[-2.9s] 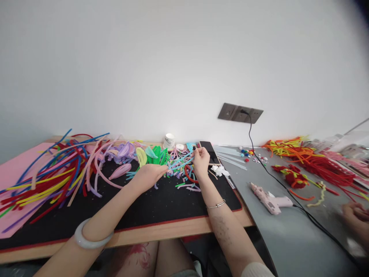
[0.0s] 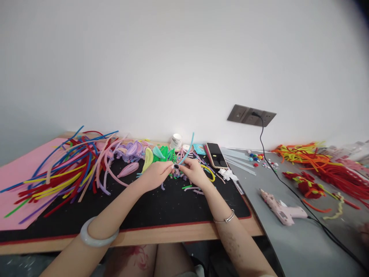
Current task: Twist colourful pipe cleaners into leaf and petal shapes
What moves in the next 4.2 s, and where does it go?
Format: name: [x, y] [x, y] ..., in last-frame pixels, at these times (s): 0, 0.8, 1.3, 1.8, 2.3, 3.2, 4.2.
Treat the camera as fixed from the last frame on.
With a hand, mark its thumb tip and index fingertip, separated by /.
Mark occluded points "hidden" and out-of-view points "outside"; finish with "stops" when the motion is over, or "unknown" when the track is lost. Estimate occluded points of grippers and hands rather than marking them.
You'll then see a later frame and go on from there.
light blue pipe cleaner bunch: [181, 162] [178, 158] [176, 160] [171, 159] [171, 163] [181, 171] [183, 162]
left hand: [173, 166]/[171, 175] [176, 166]/[172, 173] [173, 163]/[172, 167] [165, 158]/[164, 163] [167, 160]/[166, 166] [177, 171]/[173, 181] [176, 170]/[176, 173]
right hand: [177, 165]/[177, 169] [179, 162]/[180, 167] [180, 162]/[181, 170] [180, 163]/[179, 164] [177, 167]/[176, 164] [175, 175]/[180, 170] [177, 162]/[183, 168]

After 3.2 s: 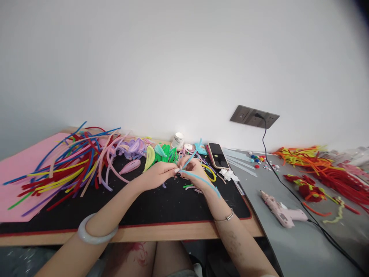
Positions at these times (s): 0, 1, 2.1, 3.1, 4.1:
light blue pipe cleaner bunch: [183, 170] [186, 161] [173, 170] [174, 170] [169, 167]
left hand: [179, 169]/[175, 179] [178, 168]/[178, 172] [175, 156]/[174, 157] [175, 161]/[171, 162] [175, 161]/[169, 166]
right hand: [178, 173]/[182, 169] [180, 160]/[185, 167] [174, 166]/[175, 170] [175, 170]/[176, 168] [175, 170]/[177, 169]

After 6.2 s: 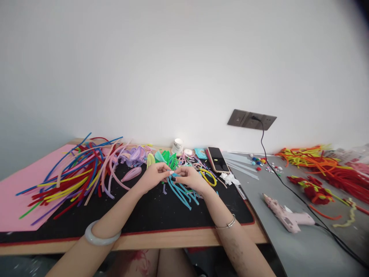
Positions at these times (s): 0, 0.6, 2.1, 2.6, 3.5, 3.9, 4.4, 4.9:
light blue pipe cleaner bunch: [180, 187] [180, 186] [182, 183] [181, 175] [177, 152] [185, 160] [183, 159] [181, 160]
left hand: [175, 173]/[171, 173] [174, 172]/[169, 173] [174, 173]/[168, 176] [170, 166]/[166, 171] [168, 160]/[164, 163] [184, 176]/[180, 181] [183, 176]/[181, 181] [184, 179]/[181, 184]
right hand: [174, 181]/[174, 177] [175, 180]/[174, 182] [178, 177]/[182, 182] [178, 173]/[183, 179] [189, 162]/[193, 164] [178, 169]/[182, 177] [178, 169]/[183, 177] [176, 174]/[180, 176]

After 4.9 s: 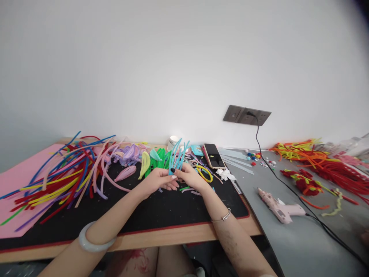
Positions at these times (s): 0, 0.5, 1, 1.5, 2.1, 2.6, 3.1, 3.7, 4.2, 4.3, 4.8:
light blue pipe cleaner bunch: [177, 157] [176, 157] [176, 157] [181, 162] [184, 163] [182, 166] [182, 170] [181, 164] [179, 160] [179, 160] [180, 167]
left hand: [180, 176]/[177, 181] [179, 175]/[177, 179] [177, 171]/[175, 177] [181, 180]/[177, 187] [178, 180]/[173, 187] [181, 185]/[176, 193] [179, 180]/[175, 188] [178, 180]/[174, 186] [177, 175]/[175, 181] [177, 175]/[175, 181] [180, 184]/[176, 192]

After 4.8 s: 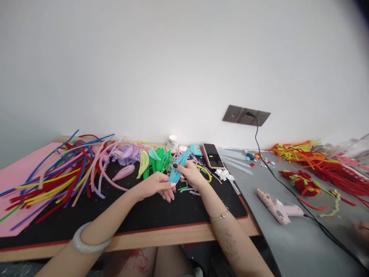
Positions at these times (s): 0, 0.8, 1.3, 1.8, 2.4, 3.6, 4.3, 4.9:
light blue pipe cleaner bunch: [179, 167] [173, 168] [171, 167] [166, 168] [173, 171] [177, 167] [172, 163] [169, 164]
left hand: [178, 184]/[174, 191] [175, 173]/[175, 181] [171, 167]/[173, 174] [165, 160]/[169, 165] [176, 176]/[175, 184] [174, 172]/[168, 180] [164, 161]/[162, 166] [161, 162]/[159, 168]
right hand: [175, 165]/[177, 170] [170, 169]/[171, 170] [172, 165]/[174, 167] [175, 163]/[175, 162] [172, 168]/[172, 166] [184, 156]/[188, 166] [182, 157]/[186, 161] [181, 162]/[185, 165]

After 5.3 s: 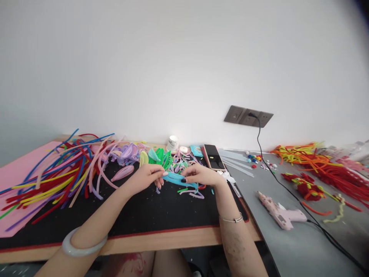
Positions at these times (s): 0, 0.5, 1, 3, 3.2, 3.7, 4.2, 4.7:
light blue pipe cleaner bunch: [178, 179] [173, 175] [174, 173] [173, 180] [172, 182] [170, 180] [169, 173] [175, 197]
left hand: [168, 173]/[164, 179] [169, 171]/[165, 180] [165, 170]/[160, 179] [176, 181]/[168, 191] [173, 181]/[169, 190] [173, 178]/[164, 187] [169, 171]/[161, 180] [165, 192]/[162, 196]
right hand: [184, 181]/[182, 183] [177, 176]/[180, 185] [182, 173]/[185, 183] unknown

